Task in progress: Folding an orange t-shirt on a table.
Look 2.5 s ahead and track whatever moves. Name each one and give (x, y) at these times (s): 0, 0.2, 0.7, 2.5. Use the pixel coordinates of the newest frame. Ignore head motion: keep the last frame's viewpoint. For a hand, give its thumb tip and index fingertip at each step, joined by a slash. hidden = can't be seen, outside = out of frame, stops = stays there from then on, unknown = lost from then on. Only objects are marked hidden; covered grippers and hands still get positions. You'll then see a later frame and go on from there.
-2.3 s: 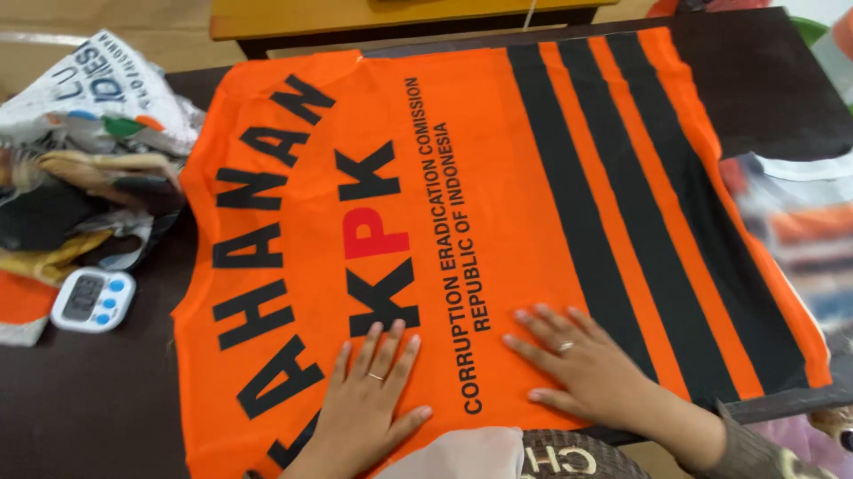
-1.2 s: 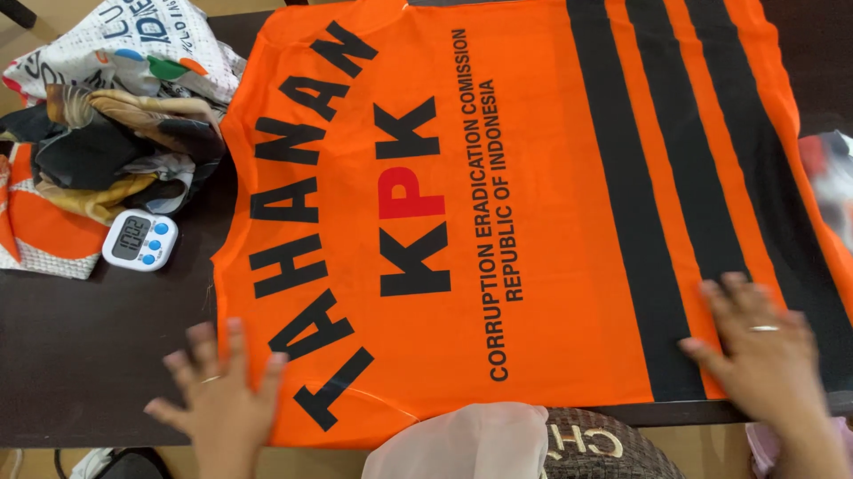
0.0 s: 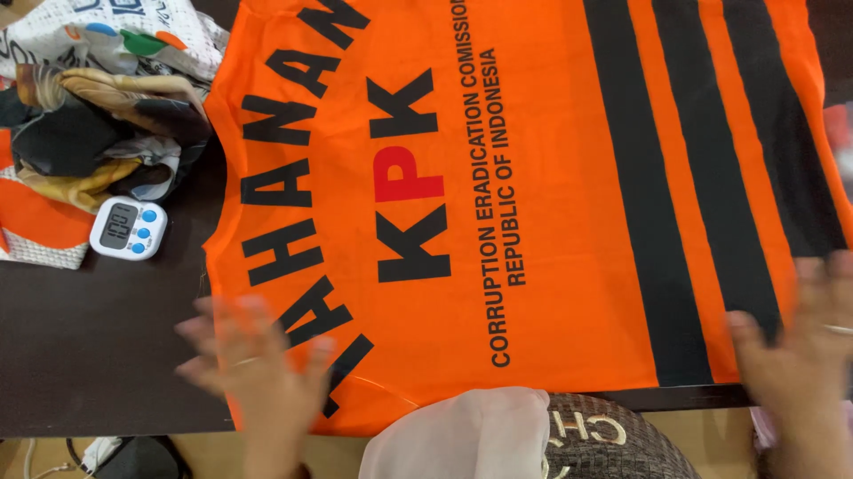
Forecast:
left hand: (323, 341)/(252, 301) (374, 341)/(331, 288) (274, 336)/(184, 309) (200, 335)/(145, 331)

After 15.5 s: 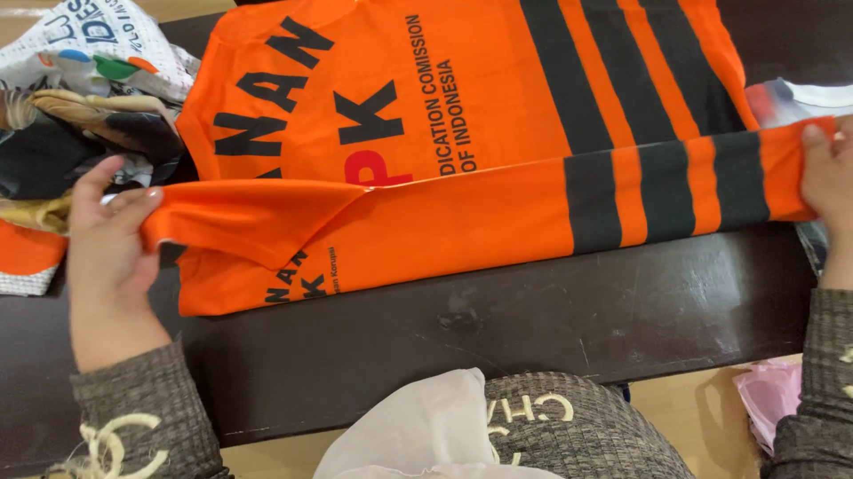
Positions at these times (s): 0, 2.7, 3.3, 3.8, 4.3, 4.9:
orange t-shirt with black stripes: (480, 160) (487, 164) (499, 170) (488, 163) stops
left hand: (153, 197)/(116, 163) (201, 257)/(189, 198) (461, 315)/(481, 268) (454, 310)/(463, 242) stops
right hand: (817, 140)/(811, 150) (826, 151)/outside (587, 258)/(578, 205) (568, 244)/(554, 183) (579, 226)/(579, 149) (569, 277)/(542, 191)

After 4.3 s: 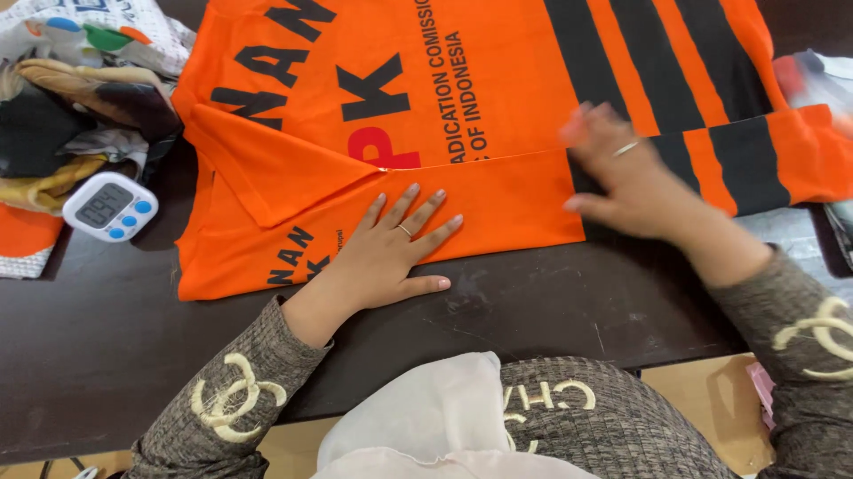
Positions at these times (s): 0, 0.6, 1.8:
left hand: (448, 287)/(458, 219) (446, 288)/(457, 223) (470, 244)/(452, 179)
right hand: (575, 202)/(576, 122) (565, 254)/(539, 167) (478, 257)/(475, 180)

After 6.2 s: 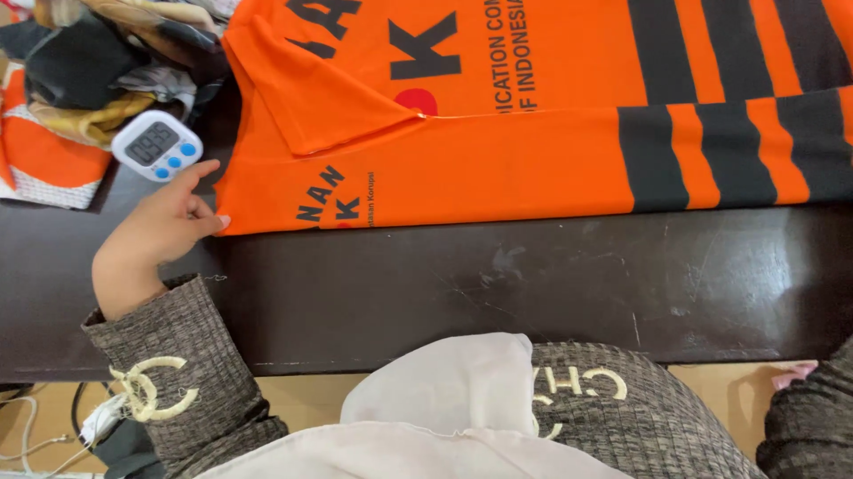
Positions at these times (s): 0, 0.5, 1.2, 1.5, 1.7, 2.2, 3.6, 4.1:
orange t-shirt with black stripes: (522, 93) (514, 102) (499, 119) (503, 117) (509, 117) (501, 113) stops
left hand: (218, 224)/(213, 165) (305, 173)/(297, 133) (461, 242)/(468, 182) (463, 242)/(467, 180) (464, 242)/(468, 180) (463, 238)/(466, 178) (462, 236)/(467, 175) (467, 247)/(467, 176)

